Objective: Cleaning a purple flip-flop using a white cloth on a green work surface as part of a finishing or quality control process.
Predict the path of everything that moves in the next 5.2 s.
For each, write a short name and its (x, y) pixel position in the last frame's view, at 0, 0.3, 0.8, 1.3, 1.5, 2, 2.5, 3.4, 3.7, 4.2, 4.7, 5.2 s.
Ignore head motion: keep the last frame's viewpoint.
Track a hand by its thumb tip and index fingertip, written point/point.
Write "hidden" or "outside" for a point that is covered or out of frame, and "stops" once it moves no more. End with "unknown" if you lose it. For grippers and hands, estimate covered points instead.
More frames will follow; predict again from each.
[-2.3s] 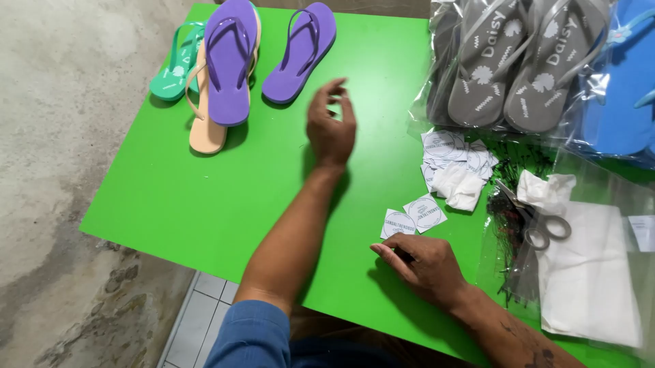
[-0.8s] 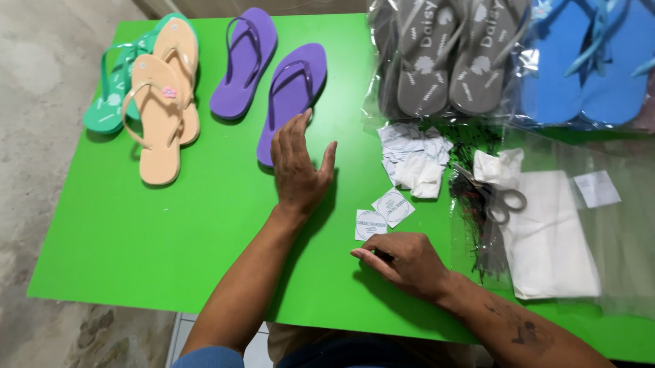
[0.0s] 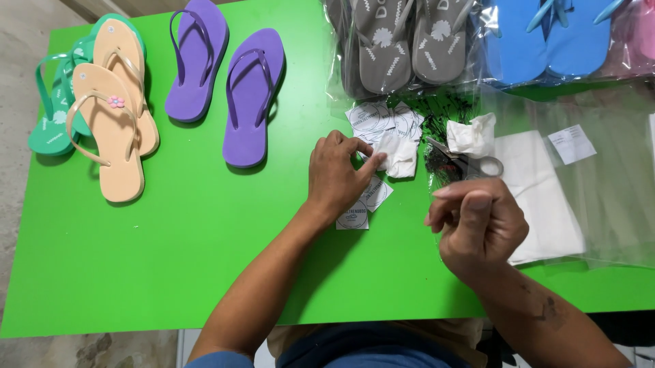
small white cloth: (397, 155) (376, 135) (421, 134) (410, 134) (411, 140) (374, 160) (392, 172) (406, 133) (394, 147) (378, 164) (392, 161) (390, 143)
left hand: (380, 156)/(367, 156) (362, 145)/(356, 149) (373, 163)/(366, 154) (375, 160)/(364, 138) (368, 162)/(376, 156) (367, 158)/(365, 135) (376, 160)/(363, 131) (354, 145)/(338, 137) (391, 164)/(378, 147) (384, 159)/(371, 161) (392, 164)/(382, 155) (338, 145)/(347, 132)
right hand: (485, 194)/(442, 196) (429, 166)/(445, 146) (448, 136)/(446, 134) (443, 136)/(433, 134) (436, 145)/(445, 140) (389, 180)/(414, 134) (418, 148)/(419, 152) (429, 146)/(435, 143) (405, 163)/(416, 154) (395, 170)/(404, 139) (408, 157)/(418, 137) (426, 152)/(431, 137)

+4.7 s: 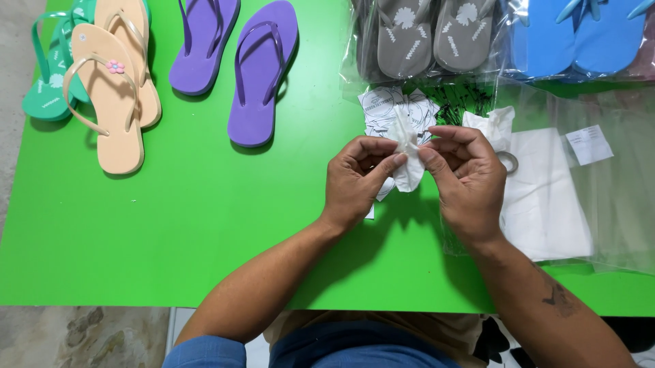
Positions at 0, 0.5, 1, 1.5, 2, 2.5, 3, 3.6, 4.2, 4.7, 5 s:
purple flip-flop: (261, 73) (261, 73) (261, 73) (261, 73) (261, 73) (261, 73) (261, 73) (261, 73) (244, 39) (452, 120) (400, 158)
small white cloth: (406, 151) (406, 133) (396, 154) (388, 162) (393, 160) (408, 154) (418, 144) (426, 151) (405, 164) (488, 140) (443, 154)
left hand: (406, 154)/(396, 144) (352, 130)/(360, 118) (407, 164)/(384, 104) (372, 126)/(394, 135) (382, 153)/(387, 124) (403, 163)/(399, 130) (399, 146)/(393, 129) (337, 111)/(333, 100) (271, 91)/(221, 92) (427, 186)/(395, 169) (399, 129)/(418, 150)
right hand: (425, 148)/(436, 127) (442, 144)/(449, 129) (410, 161)/(414, 131) (410, 170)/(404, 164) (405, 169)/(409, 170) (417, 153)/(440, 125) (420, 154)/(431, 153) (419, 157)/(420, 147) (389, 177)/(398, 169) (465, 149)/(481, 146) (430, 164)/(437, 153)

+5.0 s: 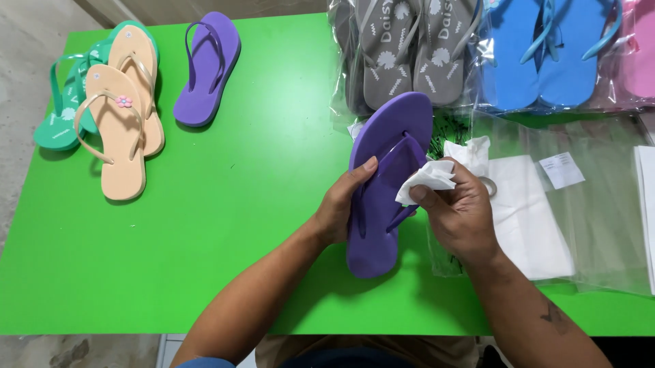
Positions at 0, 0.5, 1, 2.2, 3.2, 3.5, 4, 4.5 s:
purple flip-flop: (386, 184) (361, 185) (350, 179) (332, 173) (338, 176) (337, 174) (347, 193) (347, 190)
small white cloth: (427, 180) (424, 168) (454, 143) (365, 200) (361, 202) (423, 165) (404, 172) (391, 194)
left hand: (383, 158)/(402, 177) (350, 153)/(379, 175) (336, 153)/(367, 142) (311, 141)/(350, 138) (336, 155)/(330, 116) (322, 149)/(344, 136) (338, 148)/(361, 179) (336, 141)/(367, 146)
right hand: (415, 189)/(422, 180) (416, 171)/(419, 161) (437, 144)/(456, 142) (372, 193)/(361, 184) (363, 197)/(360, 195) (414, 164)/(416, 160) (399, 177)/(394, 167) (391, 198)/(383, 192)

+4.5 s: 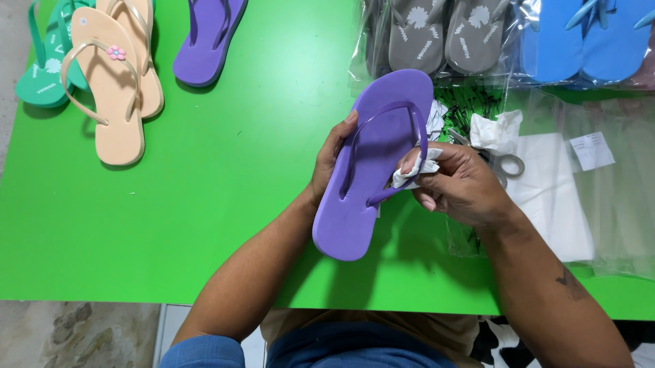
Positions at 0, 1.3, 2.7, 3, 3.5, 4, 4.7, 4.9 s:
purple flip-flop: (370, 164) (394, 171) (392, 158) (398, 164) (386, 162) (370, 148) (404, 174) (408, 186)
small white cloth: (414, 170) (444, 144) (433, 147) (439, 142) (421, 163) (413, 176) (488, 124) (523, 111)
left hand: (362, 108)/(393, 115) (408, 153)/(404, 109) (403, 163)/(378, 95) (411, 170)/(390, 104) (392, 148)/(384, 101) (342, 132)/(384, 123) (423, 194)/(417, 172) (418, 200)/(423, 177)
right hand: (413, 174)/(405, 167) (439, 138)/(440, 128) (417, 147)/(418, 140) (427, 151)/(427, 137) (407, 171)/(405, 160) (408, 172)/(401, 165) (481, 130)/(492, 132) (510, 110)/(529, 122)

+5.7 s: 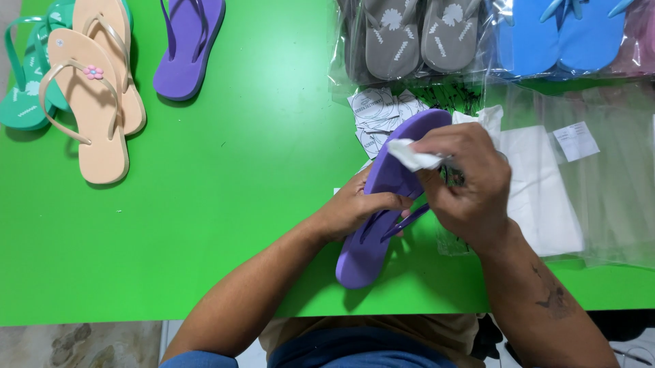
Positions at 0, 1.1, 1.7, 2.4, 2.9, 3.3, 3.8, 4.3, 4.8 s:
purple flip-flop: (390, 196) (376, 181) (372, 174) (361, 165) (372, 175) (360, 163) (381, 164) (386, 171) (369, 157)
small white cloth: (413, 155) (454, 126) (456, 116) (407, 145) (425, 128) (394, 152) (425, 144) (398, 142) (406, 145)
left hand: (405, 208)/(408, 184) (386, 179)/(395, 168) (378, 177)/(389, 156) (363, 153)/(378, 141) (375, 163)/(391, 155) (335, 116)/(385, 145) (366, 161)/(375, 110) (372, 155)/(378, 109) (345, 137)/(385, 156)
right hand: (414, 154)/(416, 147) (477, 136)/(446, 120) (474, 118)/(459, 98) (425, 143)/(403, 138) (436, 132)/(419, 120) (416, 147)/(397, 151) (419, 147)/(427, 154) (403, 154)/(396, 151) (404, 154)/(402, 147)

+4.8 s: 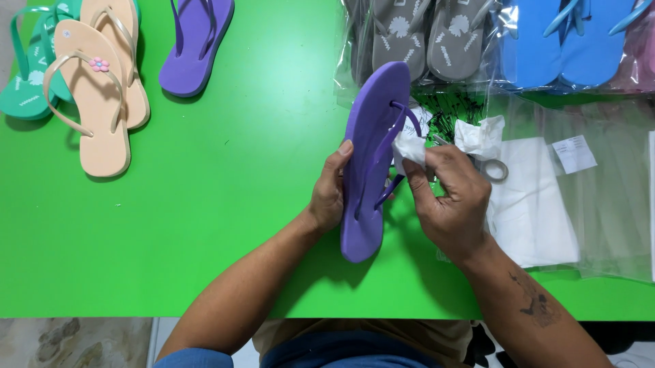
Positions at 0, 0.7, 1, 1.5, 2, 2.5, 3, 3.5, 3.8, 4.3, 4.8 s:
purple flip-flop: (372, 160) (346, 141) (354, 145) (365, 128) (344, 114) (334, 108) (342, 110) (326, 107) (357, 113) (365, 122) (385, 147)
small white cloth: (409, 149) (381, 179) (389, 173) (388, 164) (385, 165) (347, 201) (366, 184) (420, 150) (438, 141) (438, 142) (458, 138)
left hand: (350, 139)/(388, 160) (307, 123)/(365, 125) (318, 127)/(366, 114) (340, 138)/(386, 130) (317, 129)/(353, 111) (315, 133)/(356, 119) (315, 126)/(354, 112) (317, 118)/(355, 120) (350, 134)/(384, 145) (337, 128)/(391, 143) (387, 162)/(388, 149)
right hand: (408, 159)/(406, 152) (380, 184)/(378, 181) (392, 176)/(391, 171) (388, 171)/(392, 167) (389, 170)/(391, 165) (360, 198)/(344, 191) (378, 188)/(370, 181) (415, 156)/(426, 139) (425, 144)/(443, 138) (429, 146)/(439, 141) (450, 134)/(457, 135)

